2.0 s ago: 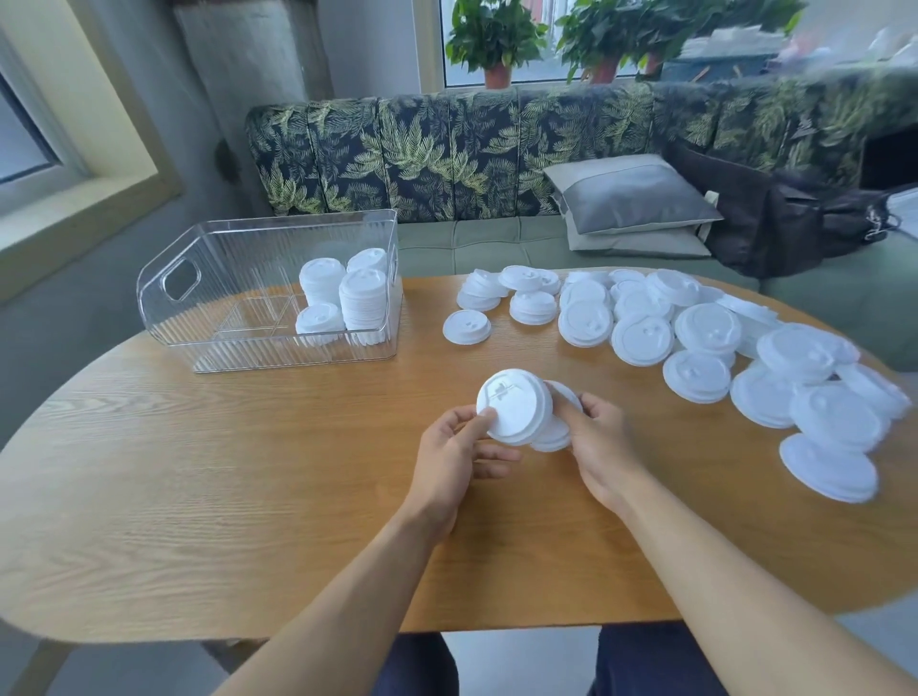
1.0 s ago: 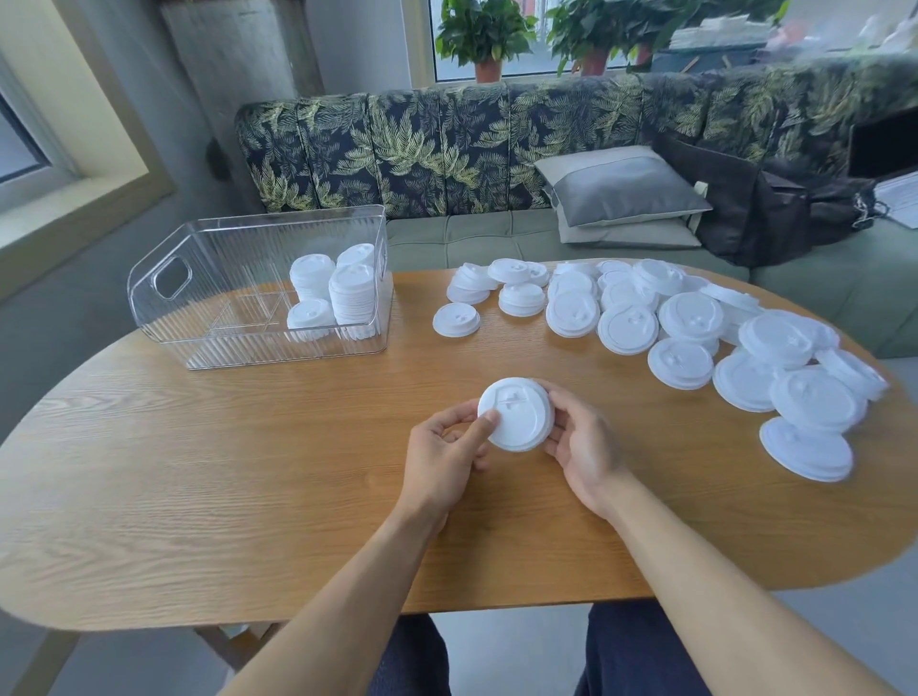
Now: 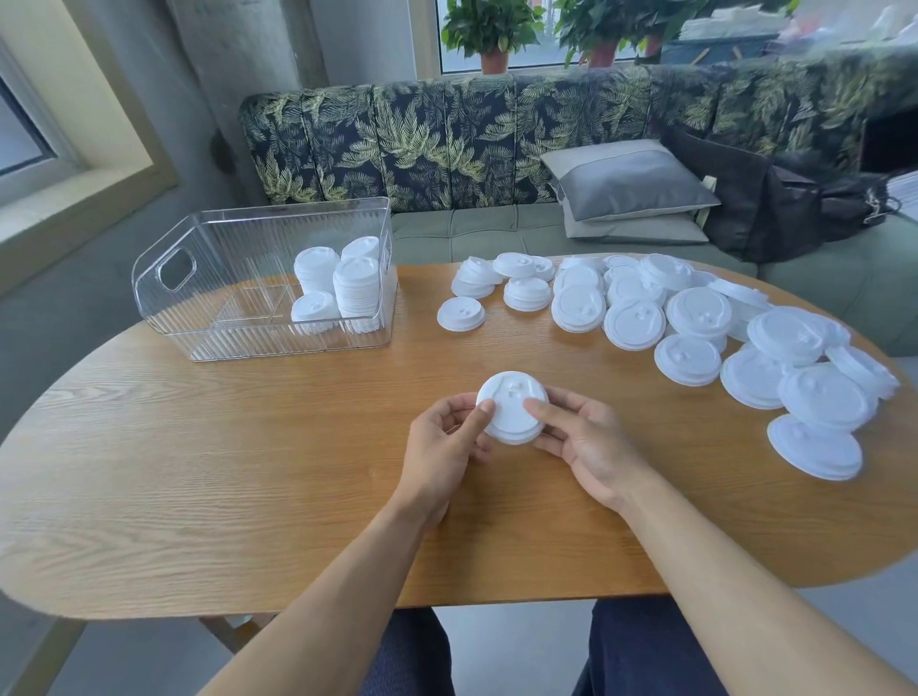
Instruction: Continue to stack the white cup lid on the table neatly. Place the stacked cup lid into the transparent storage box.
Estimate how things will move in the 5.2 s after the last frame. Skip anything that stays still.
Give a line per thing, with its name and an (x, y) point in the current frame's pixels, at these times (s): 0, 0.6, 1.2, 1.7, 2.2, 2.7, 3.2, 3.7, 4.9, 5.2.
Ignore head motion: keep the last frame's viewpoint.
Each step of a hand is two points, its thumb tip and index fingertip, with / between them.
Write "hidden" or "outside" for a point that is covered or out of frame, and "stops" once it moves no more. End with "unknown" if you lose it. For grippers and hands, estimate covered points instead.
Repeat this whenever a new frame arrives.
stack of white cup lids: (512, 406) (516, 396) (517, 392) (516, 395) (501, 399) (393, 394) (298, 296) (297, 282) (311, 303) (311, 303)
left hand: (491, 403)/(487, 401) (499, 409)/(489, 400) (509, 412)/(492, 395) (496, 404)/(488, 396) (494, 409)/(469, 377) (414, 431)/(382, 351) (313, 331)/(284, 272) (286, 312)/(303, 260) (309, 252)/(304, 264) (368, 255)/(347, 296)
right hand: (529, 402)/(520, 390) (524, 410)/(526, 383) (519, 412)/(524, 382) (537, 389)/(524, 387) (518, 390)/(510, 387) (408, 383)/(404, 392) (381, 340)/(371, 356) (392, 346)/(381, 356) (394, 343)/(384, 347) (410, 350)/(403, 356)

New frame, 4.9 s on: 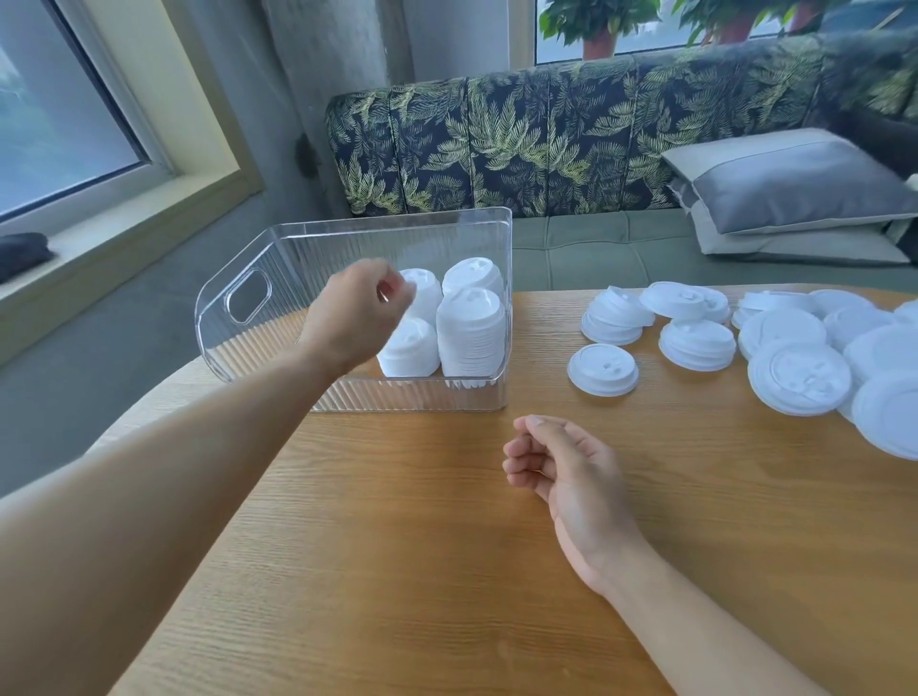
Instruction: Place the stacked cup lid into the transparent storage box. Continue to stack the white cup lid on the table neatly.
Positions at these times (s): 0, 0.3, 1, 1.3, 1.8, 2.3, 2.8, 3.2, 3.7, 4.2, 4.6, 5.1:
stack of white cup lids: (602, 369) (602, 369) (602, 369) (604, 367) (607, 384) (614, 378) (616, 378) (587, 374) (641, 456) (664, 482) (667, 432) (731, 456)
stack of white cup lids: (697, 342) (697, 342) (697, 342) (697, 342) (697, 342) (682, 335) (673, 340) (699, 360) (710, 434) (742, 471) (721, 454) hidden
left hand: (410, 283)/(401, 297) (511, 302)/(476, 365) (636, 409)/(603, 357) (641, 384)/(569, 316) (659, 402)/(587, 356) (658, 391)/(588, 343) (659, 391)/(587, 342) (639, 380)/(547, 343) (716, 472)/(624, 421) (649, 463)/(654, 451) (631, 446)/(644, 454) (691, 462)/(691, 478)
right hand: (528, 423)/(514, 430) (553, 438)/(542, 446) (705, 427)/(708, 420) (690, 394)/(695, 378) (697, 387)/(701, 363) (689, 333)/(704, 304) (661, 344)/(702, 330) (660, 365)/(728, 336) (758, 443)/(757, 420) (794, 459)/(732, 443) (781, 464)/(736, 444) (793, 474)/(739, 454)

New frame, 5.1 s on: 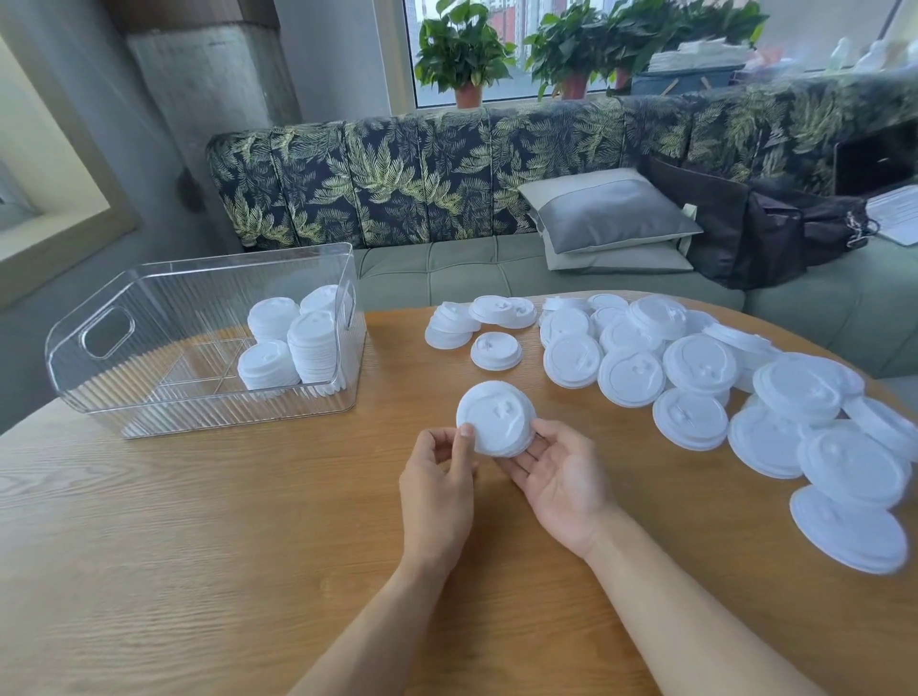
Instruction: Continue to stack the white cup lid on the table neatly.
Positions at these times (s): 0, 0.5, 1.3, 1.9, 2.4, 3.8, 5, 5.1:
stack of white cup lids: (495, 418) (498, 433) (485, 438) (481, 456) (480, 457) (493, 432) (430, 385) (425, 383)
left hand: (461, 424)/(467, 437) (469, 424)/(467, 421) (458, 424)/(461, 408) (469, 423)/(470, 421) (465, 425)/(475, 418) (527, 470)/(477, 389) (456, 409)/(408, 355) (452, 405)/(399, 356)
right hand: (525, 422)/(500, 415) (502, 431)/(492, 417) (510, 415)/(488, 418) (499, 425)/(485, 419) (509, 430)/(495, 422) (507, 415)/(509, 409) (464, 368)/(501, 332) (464, 372)/(506, 337)

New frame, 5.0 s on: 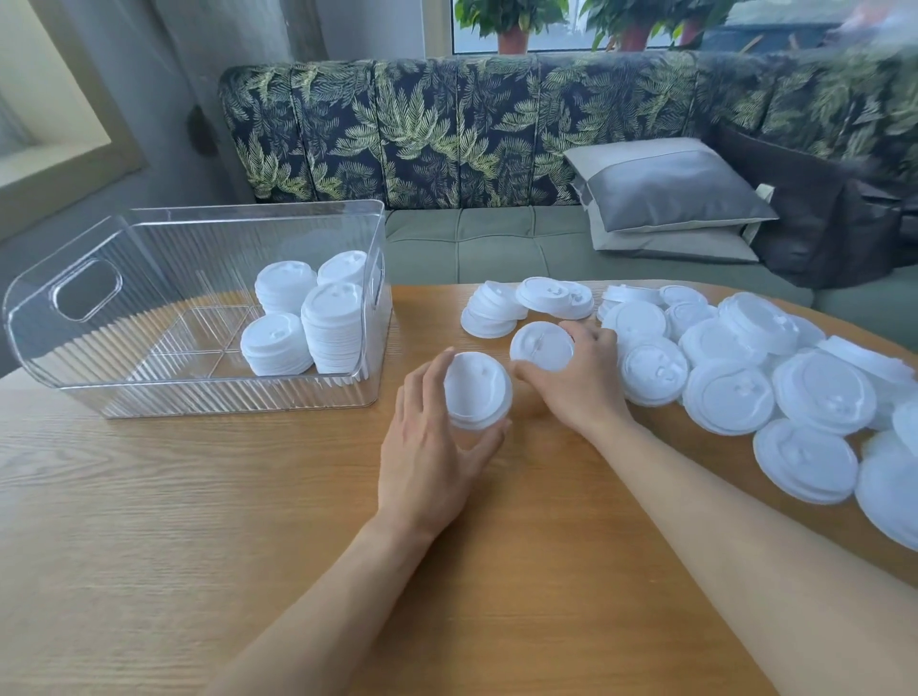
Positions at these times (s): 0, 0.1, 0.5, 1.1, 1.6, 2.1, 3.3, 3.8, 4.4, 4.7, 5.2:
stack of white cup lids: (475, 389) (470, 388) (492, 452) (523, 497) (540, 488) (546, 480) (542, 475) (617, 416) (637, 369) (537, 396) (575, 466)
stack of white cup lids: (542, 349) (551, 355) (597, 440) (588, 477) hidden hidden hidden hidden hidden hidden hidden
stack of white cup lids: (653, 370) (653, 370) (653, 370) (653, 370) (653, 370) (653, 370) (653, 370) (653, 370) (669, 393) (641, 409) hidden
left hand: (505, 421)/(450, 349) (503, 419)/(439, 351) (547, 491)/(465, 411) (594, 537)/(494, 442) (575, 529)/(509, 433) (603, 541)/(502, 433) (513, 477)/(505, 476) (580, 411)/(588, 426) (606, 367)/(620, 387) (514, 402)/(539, 406) (533, 457)/(538, 457)
right hand: (512, 367)/(557, 324) (514, 374)/(566, 333) (567, 427)/(570, 413) (605, 462)/(572, 459) (579, 475)/(548, 458) (572, 488)/(550, 452) (585, 468)/(575, 453) (674, 426)/(667, 402) (671, 403)/(667, 392) (684, 395)/(660, 396) (616, 429)/(588, 434)

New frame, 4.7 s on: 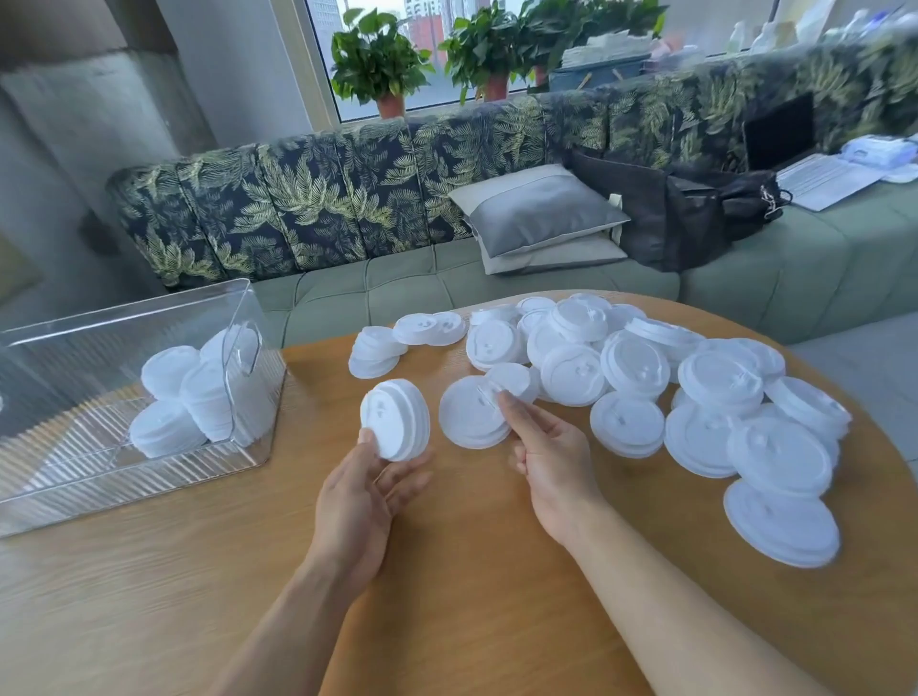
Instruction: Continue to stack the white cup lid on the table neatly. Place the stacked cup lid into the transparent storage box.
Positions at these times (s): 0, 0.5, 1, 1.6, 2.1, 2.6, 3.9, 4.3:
stack of white cup lids: (394, 420) (425, 473) (419, 472) (399, 489) (414, 468) (414, 467) (147, 552) (153, 539)
left hand: (372, 431)/(401, 429) (382, 474)/(400, 473) (380, 473)/(385, 468) (360, 472)/(383, 480) (386, 479)/(389, 476) (393, 482)/(380, 467) (183, 594)/(116, 554) (192, 573)/(129, 537)
right hand: (499, 393)/(494, 397) (453, 434)/(431, 444) (451, 457)/(424, 449) (404, 479)/(397, 459) (431, 461)/(423, 445) (444, 453)/(425, 448) (146, 566)/(151, 555) (154, 534)/(157, 528)

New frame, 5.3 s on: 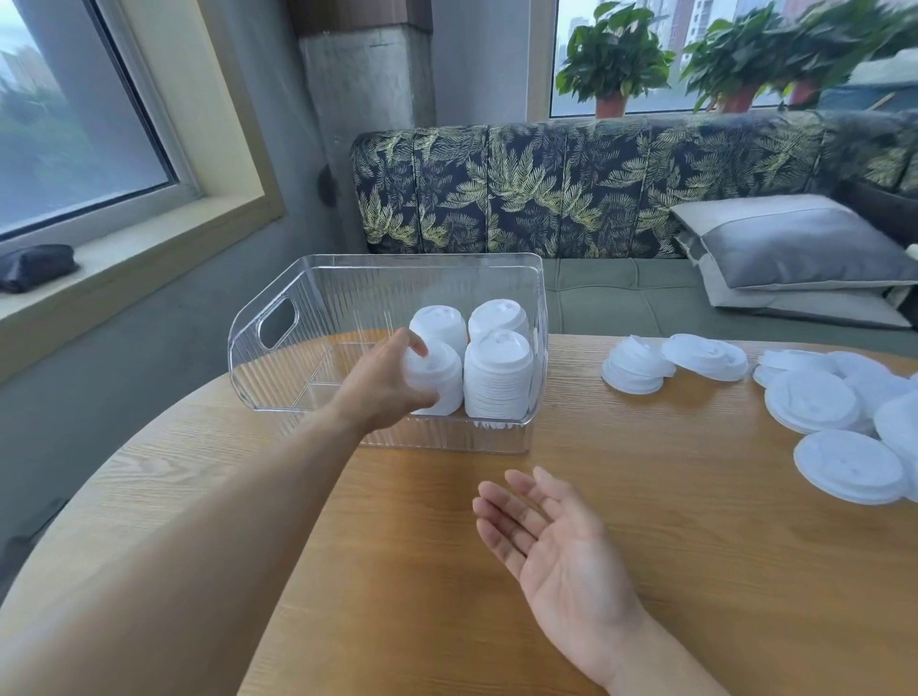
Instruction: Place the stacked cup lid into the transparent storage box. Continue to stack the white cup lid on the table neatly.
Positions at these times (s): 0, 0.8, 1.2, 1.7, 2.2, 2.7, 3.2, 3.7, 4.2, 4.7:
stack of white cup lids: (851, 466) (851, 466) (851, 466) (851, 466) (866, 500) (884, 593) (877, 579) (848, 531) (716, 487) (715, 509)
stack of white cup lids: outside outside outside outside outside outside outside outside (787, 560) (771, 523)
left hand: (433, 397)/(423, 356) (594, 448)/(573, 506) (781, 543)/(753, 563) (912, 510)/(824, 412) outside/(843, 454) (891, 584)/(869, 571) (889, 574)/(852, 559) (853, 547)/(833, 536) (712, 510)/(714, 499) (704, 523)/(712, 518)
right hand: (535, 476)/(503, 474) (672, 481)/(655, 483) (894, 542)/(896, 532) outside outside outside outside outside (806, 624)/(838, 515) (784, 587)/(807, 520)

